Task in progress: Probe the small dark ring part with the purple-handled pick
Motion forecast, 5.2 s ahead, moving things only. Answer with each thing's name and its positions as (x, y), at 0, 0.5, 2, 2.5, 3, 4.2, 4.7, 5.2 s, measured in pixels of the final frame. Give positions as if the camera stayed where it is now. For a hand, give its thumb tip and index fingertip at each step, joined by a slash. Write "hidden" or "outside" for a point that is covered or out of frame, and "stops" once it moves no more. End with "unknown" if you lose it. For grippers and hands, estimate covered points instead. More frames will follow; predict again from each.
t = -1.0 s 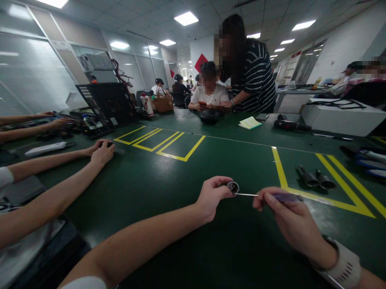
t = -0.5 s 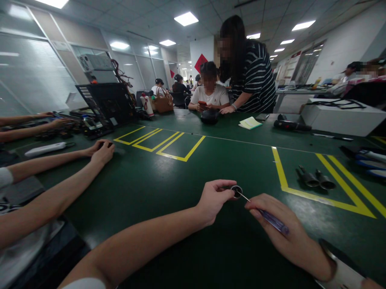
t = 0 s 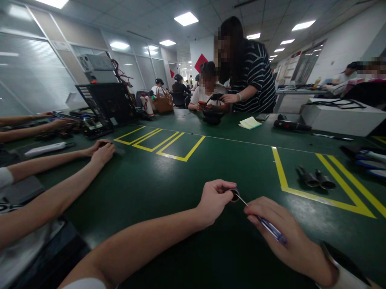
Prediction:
small dark cylindrical ring part: (234, 194) (227, 187) stops
purple-handled pick: (262, 220) (262, 216) (258, 203) (260, 203) (256, 209) stops
left hand: (234, 195)/(237, 187) (229, 185)/(229, 179) (236, 192)/(228, 193) (236, 189)/(227, 191) (236, 193)/(228, 193) (237, 193)/(227, 194) (237, 193)/(228, 194) (234, 190)/(228, 191)
right hand: (253, 222)/(243, 216) (253, 218)/(243, 211) (250, 202)/(242, 203) (255, 203)/(248, 202) (250, 210)/(244, 209) (247, 212)/(241, 209) stops

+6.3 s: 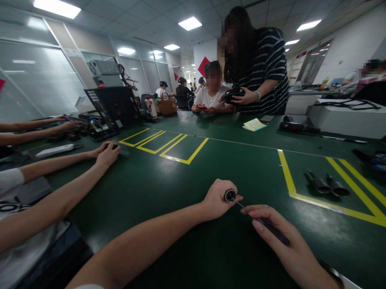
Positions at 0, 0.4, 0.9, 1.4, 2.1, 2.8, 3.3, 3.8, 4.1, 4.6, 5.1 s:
purple-handled pick: (261, 221) (261, 221) (262, 221) (262, 221) (262, 220) (261, 220) (262, 219) (263, 211) (263, 208) (262, 210) (264, 217)
left hand: (243, 200)/(233, 199) (241, 198)/(232, 198) (241, 197)/(232, 197) (243, 199)/(233, 199) (242, 198)/(233, 198) (243, 199)/(233, 199) (243, 199)/(233, 199) (241, 199)/(234, 199) (240, 199)/(234, 199) (236, 196)/(232, 196) (237, 197)/(234, 197)
right hand: (255, 222)/(247, 217) (254, 221)/(246, 218) (253, 222)/(245, 218) (254, 221)/(246, 217) (254, 221)/(246, 217) (254, 221)/(246, 217) (254, 219)/(247, 217) (255, 208)/(247, 209) (260, 203)/(254, 207) (263, 204)/(258, 209) (256, 216)/(248, 213)

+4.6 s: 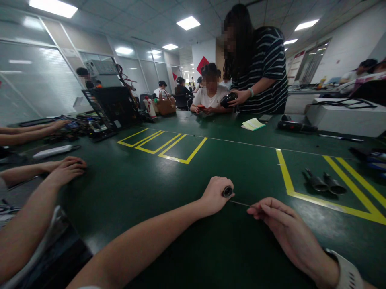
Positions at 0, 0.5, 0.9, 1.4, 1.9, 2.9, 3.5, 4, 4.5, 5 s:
small dark cylindrical ring part: (227, 192) (230, 194) (230, 196) (230, 196) (230, 195) (231, 197) stops
purple-handled pick: (259, 209) (261, 215) (262, 210) (262, 214) (263, 213) (264, 213) (263, 218) (264, 212) (264, 210) (263, 217)
left hand: (234, 195)/(230, 195) (235, 196)/(233, 196) (238, 199)/(233, 199) (237, 198)/(232, 199) (237, 198)/(233, 198) (238, 200)/(234, 200) stops
right hand: (260, 202)/(256, 207) (253, 215)/(245, 212) (255, 208)/(247, 208) (254, 213)/(247, 212) (254, 210)/(247, 209) (256, 210)/(248, 211) (255, 217)/(248, 217) (257, 209)/(250, 211) (260, 203)/(253, 207) (253, 214)/(247, 215)

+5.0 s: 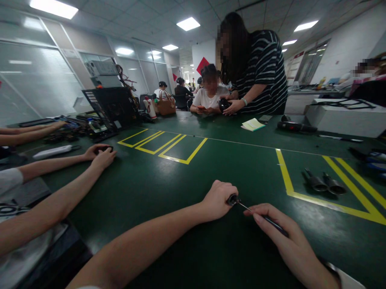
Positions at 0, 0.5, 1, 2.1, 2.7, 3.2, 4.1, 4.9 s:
right hand: (253, 214)/(247, 215) (259, 208)/(251, 209) (260, 204)/(253, 208) (260, 207)/(252, 210) (262, 205)/(255, 209) (259, 210)/(251, 212) (259, 213)/(252, 212) (261, 214)/(254, 215)

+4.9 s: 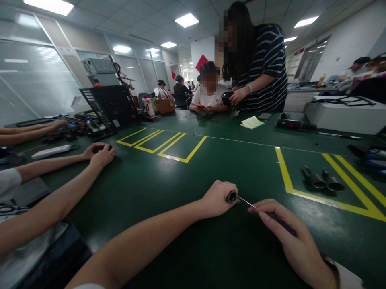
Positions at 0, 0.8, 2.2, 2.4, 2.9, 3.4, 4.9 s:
right hand: (259, 212)/(253, 213) (265, 209)/(257, 212) (259, 220)/(252, 223) (256, 220)/(248, 216) (255, 217)/(249, 218) (255, 216)/(250, 218) (256, 208)/(248, 208)

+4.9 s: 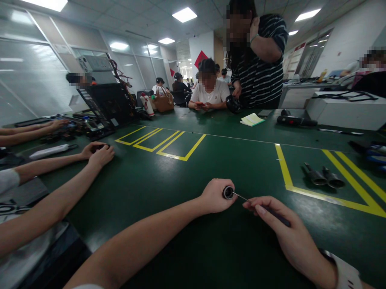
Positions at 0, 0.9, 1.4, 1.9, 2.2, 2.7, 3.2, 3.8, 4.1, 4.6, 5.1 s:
small dark cylindrical ring part: (228, 193) (228, 192) (228, 192) (228, 192) (228, 193) (229, 192) (234, 196) (237, 196) (233, 191) (226, 184) (229, 189)
purple-handled pick: (262, 208) (262, 208) (261, 204) (261, 206) (260, 204) (262, 209) (262, 219) (271, 208) (269, 204) (271, 214) (262, 210)
left hand: (238, 199)/(233, 197) (237, 198)/(232, 197) (238, 200)/(232, 198) (237, 198)/(232, 198) (237, 200)/(232, 198) (236, 195)/(231, 195) (240, 202)/(234, 195) (238, 204)/(238, 192) (240, 207)/(241, 192) (228, 189)/(230, 184) (229, 192)/(232, 190)
right hand: (255, 206)/(247, 206) (255, 206)/(248, 206) (255, 199)/(249, 203) (254, 203)/(247, 205) (255, 201)/(248, 203) (256, 204)/(248, 209) (253, 218)/(247, 220) (261, 203)/(259, 208) (259, 204)/(257, 204) (266, 208)/(258, 215) (253, 209)/(247, 212)

